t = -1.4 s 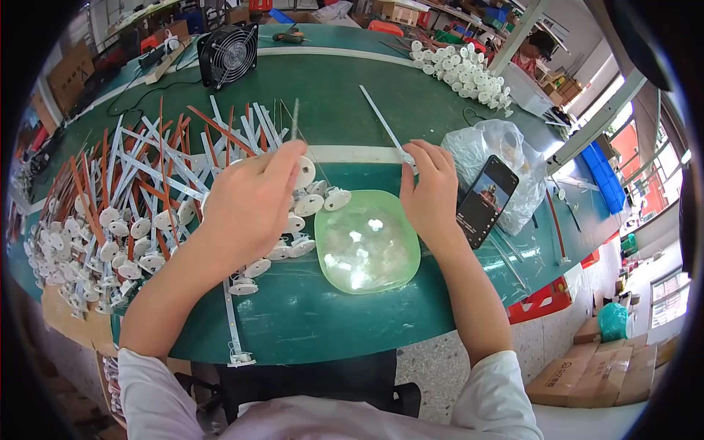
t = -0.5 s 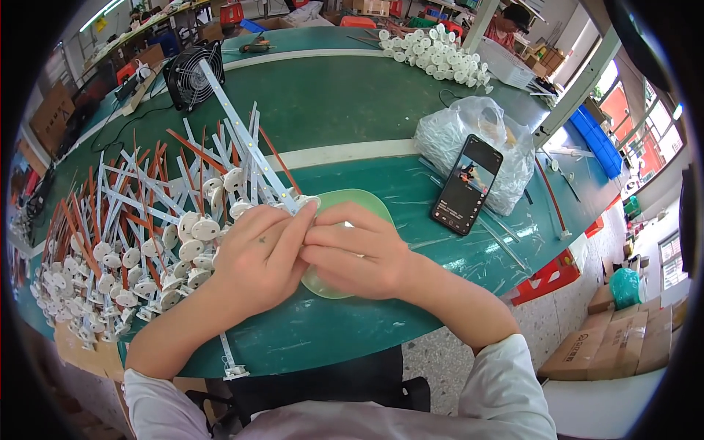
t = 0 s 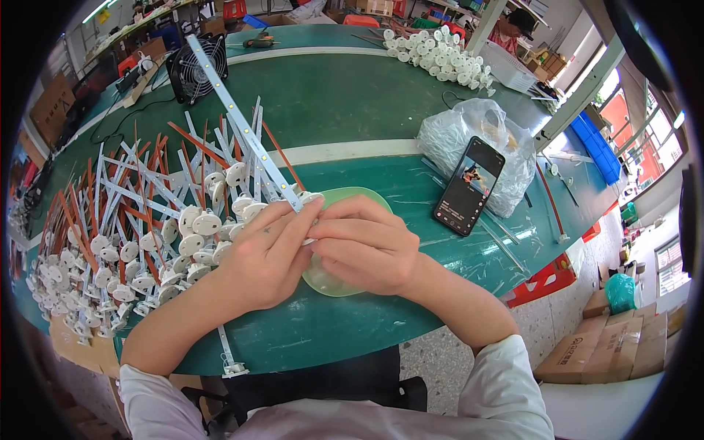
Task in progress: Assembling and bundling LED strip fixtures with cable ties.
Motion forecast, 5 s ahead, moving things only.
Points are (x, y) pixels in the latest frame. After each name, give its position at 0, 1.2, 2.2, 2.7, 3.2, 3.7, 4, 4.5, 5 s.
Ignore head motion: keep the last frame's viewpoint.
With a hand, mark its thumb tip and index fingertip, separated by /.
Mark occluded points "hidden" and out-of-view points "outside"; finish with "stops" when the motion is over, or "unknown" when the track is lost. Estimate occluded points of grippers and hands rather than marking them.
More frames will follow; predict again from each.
LED strip with round white base: (253, 143) (268, 143) (294, 210) (285, 217) (276, 201) (268, 180) (268, 176) (266, 167) (262, 175)
left hand: (304, 244)/(320, 196) (296, 226)/(315, 193) (305, 229)/(303, 189) (300, 226)/(297, 195) (294, 221)/(291, 197) (294, 230)/(306, 204) (293, 227)/(300, 199) (293, 228)/(296, 203) (307, 238)/(311, 177)
right hand: (327, 247)/(322, 238) (330, 250)/(326, 236) (327, 213)/(322, 205) (319, 226)/(315, 213) (332, 219)/(331, 209) (330, 226)/(328, 221) (332, 221)/(331, 218) (330, 223)/(330, 216) (346, 225)/(346, 218)

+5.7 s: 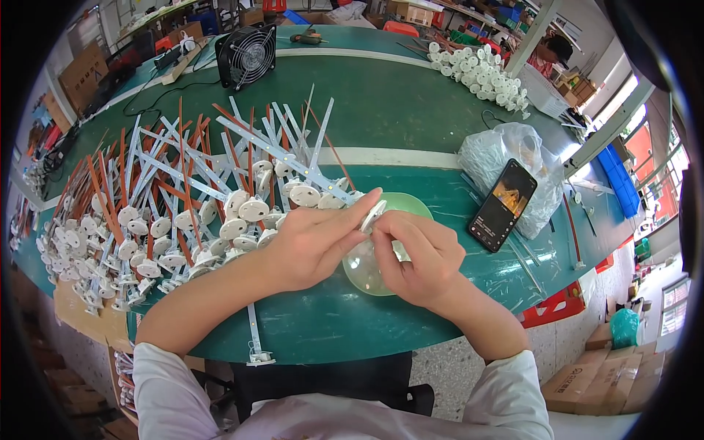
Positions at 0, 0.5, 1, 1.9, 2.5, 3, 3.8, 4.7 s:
LED strip with round white base: (299, 167) (292, 166) (327, 128) (338, 123) (432, 216) (490, 285) (403, 174) (373, 258)
left hand: (355, 236)/(378, 191) (356, 236)/(378, 194) (358, 226)/(370, 188) (360, 226)/(373, 197) (383, 386)/(403, 367) (263, 355)/(249, 334) (254, 332)/(244, 306) (252, 313)/(229, 290)
right hand: (379, 231)/(381, 223) (379, 230)/(376, 224) (392, 221)/(388, 212) (346, 311)/(336, 309) (495, 314)/(469, 273) (479, 283)/(462, 287) (409, 224)/(413, 189) (368, 308)/(372, 270)

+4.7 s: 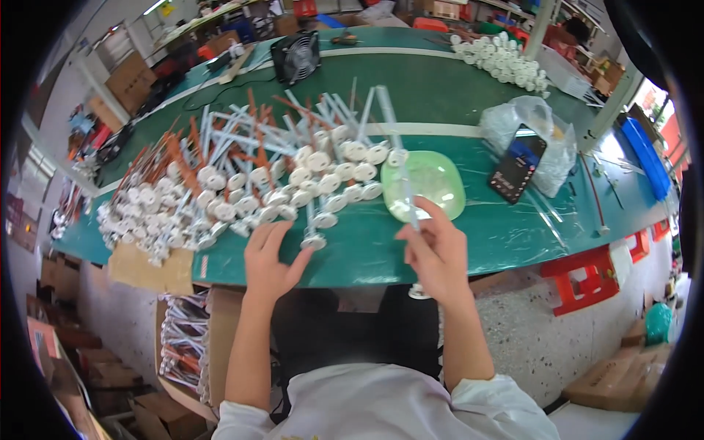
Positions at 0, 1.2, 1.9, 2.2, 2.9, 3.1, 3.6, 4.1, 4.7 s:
bundle of orange and white LED strips: hidden (354, 126) (391, 71) (370, 119) (412, 166) (431, 177) (442, 164) (487, 123) (422, 166)
left hand: (307, 248)/(291, 225) (316, 249)/(301, 235) (306, 247)/(297, 237) (354, 181)/(339, 147) (411, 218)/(411, 181) (422, 227)/(422, 207) (414, 211)/(418, 193) (385, 213)/(381, 200) (399, 187)/(404, 180)
right hand: (403, 234)/(406, 203) (358, 131)/(371, 130) (379, 86)/(376, 92) (357, 175)/(352, 176) (412, 206)/(422, 194) (420, 216)/(426, 211) (428, 197)/(434, 185) (481, 124)/(484, 121) (412, 210)/(421, 198)

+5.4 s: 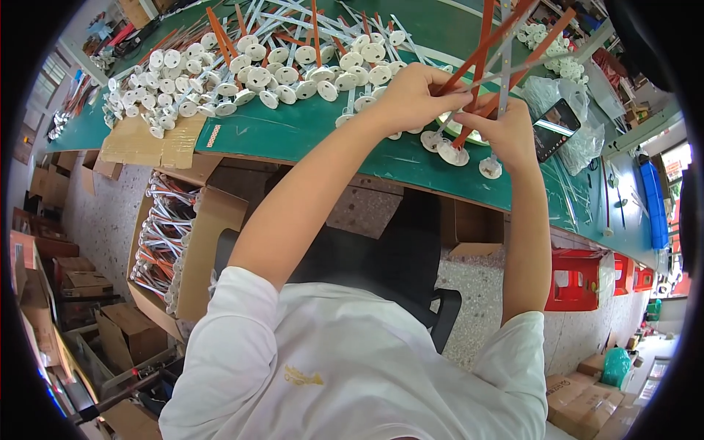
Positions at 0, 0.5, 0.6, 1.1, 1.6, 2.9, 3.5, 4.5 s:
bundle of orange and white LED strips: (479, 88) (479, 89) (475, 87) (473, 88) (433, 70) (242, 183) (208, 144) (485, 39)
left hand: (467, 105)/(464, 96) (474, 97)/(472, 91) (476, 91)/(470, 90) (475, 97)/(476, 92) (474, 78)/(454, 80) (266, 183)/(281, 201) (235, 134)/(260, 161) (529, 52)/(496, 29)
right hand: (462, 117)/(470, 114) (460, 115)/(471, 115) (456, 116)/(468, 114) (453, 118)/(462, 112) (484, 97)/(487, 94) (330, 22)/(338, 24) (346, 21)/(361, 19) (478, 93)/(493, 63)

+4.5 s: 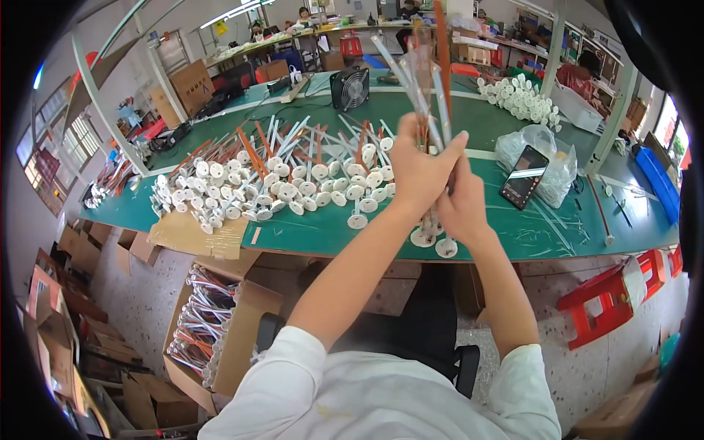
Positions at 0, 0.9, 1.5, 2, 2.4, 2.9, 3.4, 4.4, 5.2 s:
bundle of orange and white LED strips: (430, 137) (418, 150) (412, 173) (401, 164) (426, 164) (433, 177) (501, 259) (466, 315) (437, 303)
left hand: (459, 135)/(435, 126) (446, 100)/(435, 106) (426, 98)/(422, 98) (431, 80)/(422, 90) (458, 107)/(445, 112) (469, 115)/(460, 107) (572, 287)/(581, 254) (442, 345)/(444, 352) (428, 320)/(428, 330)
right hand: (435, 180)/(442, 152) (357, 68)/(378, 47) (343, 93)/(363, 78) (478, 179)/(482, 176) (447, 73)/(451, 80) (394, 97)/(422, 106) (475, 265)/(468, 228) (443, 327)/(448, 314) (558, 170)/(560, 167)

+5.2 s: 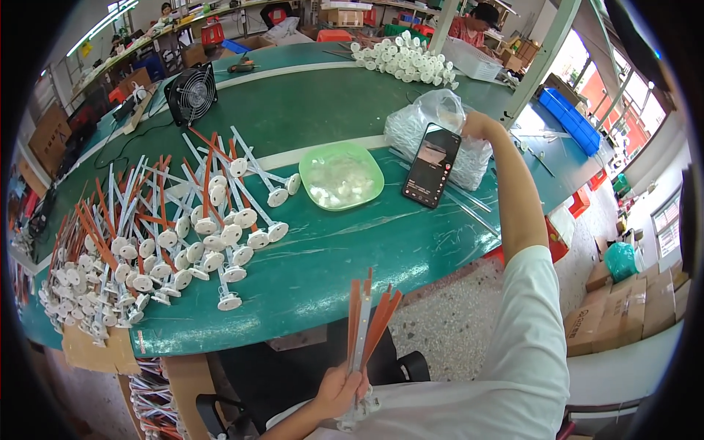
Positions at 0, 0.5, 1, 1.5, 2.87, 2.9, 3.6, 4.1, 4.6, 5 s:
bundle of orange and white LED strips: (361, 346) (354, 354) (351, 357) (308, 368) (285, 377) (284, 379) (304, 389) (323, 385) (332, 379) (327, 386)
bunch of white cable ties: hidden hidden (490, 95) (478, 139) (336, 277) stops
single white cable tie: hidden hidden hidden hidden hidden hidden (319, 411) (329, 407) (338, 403) (333, 413)
left hand: (359, 371)/(363, 378) (354, 374)/(359, 381) (353, 376)/(356, 383) (321, 394)/(328, 392) (296, 401)/(304, 390) (298, 404)/(304, 388) (311, 416)/(321, 395) (335, 416)/(330, 399) (328, 405)/(340, 398) (322, 408)/(332, 404)
right hand: (463, 135)/(464, 130) (470, 128)/(481, 134) (483, 105)/(486, 108) (479, 119)/(474, 111) (419, 205)/(415, 198) (445, 202)/(437, 196) (339, 414)/(337, 407) (341, 421)/(332, 420) (343, 404)/(348, 399) (344, 413)/(344, 405)

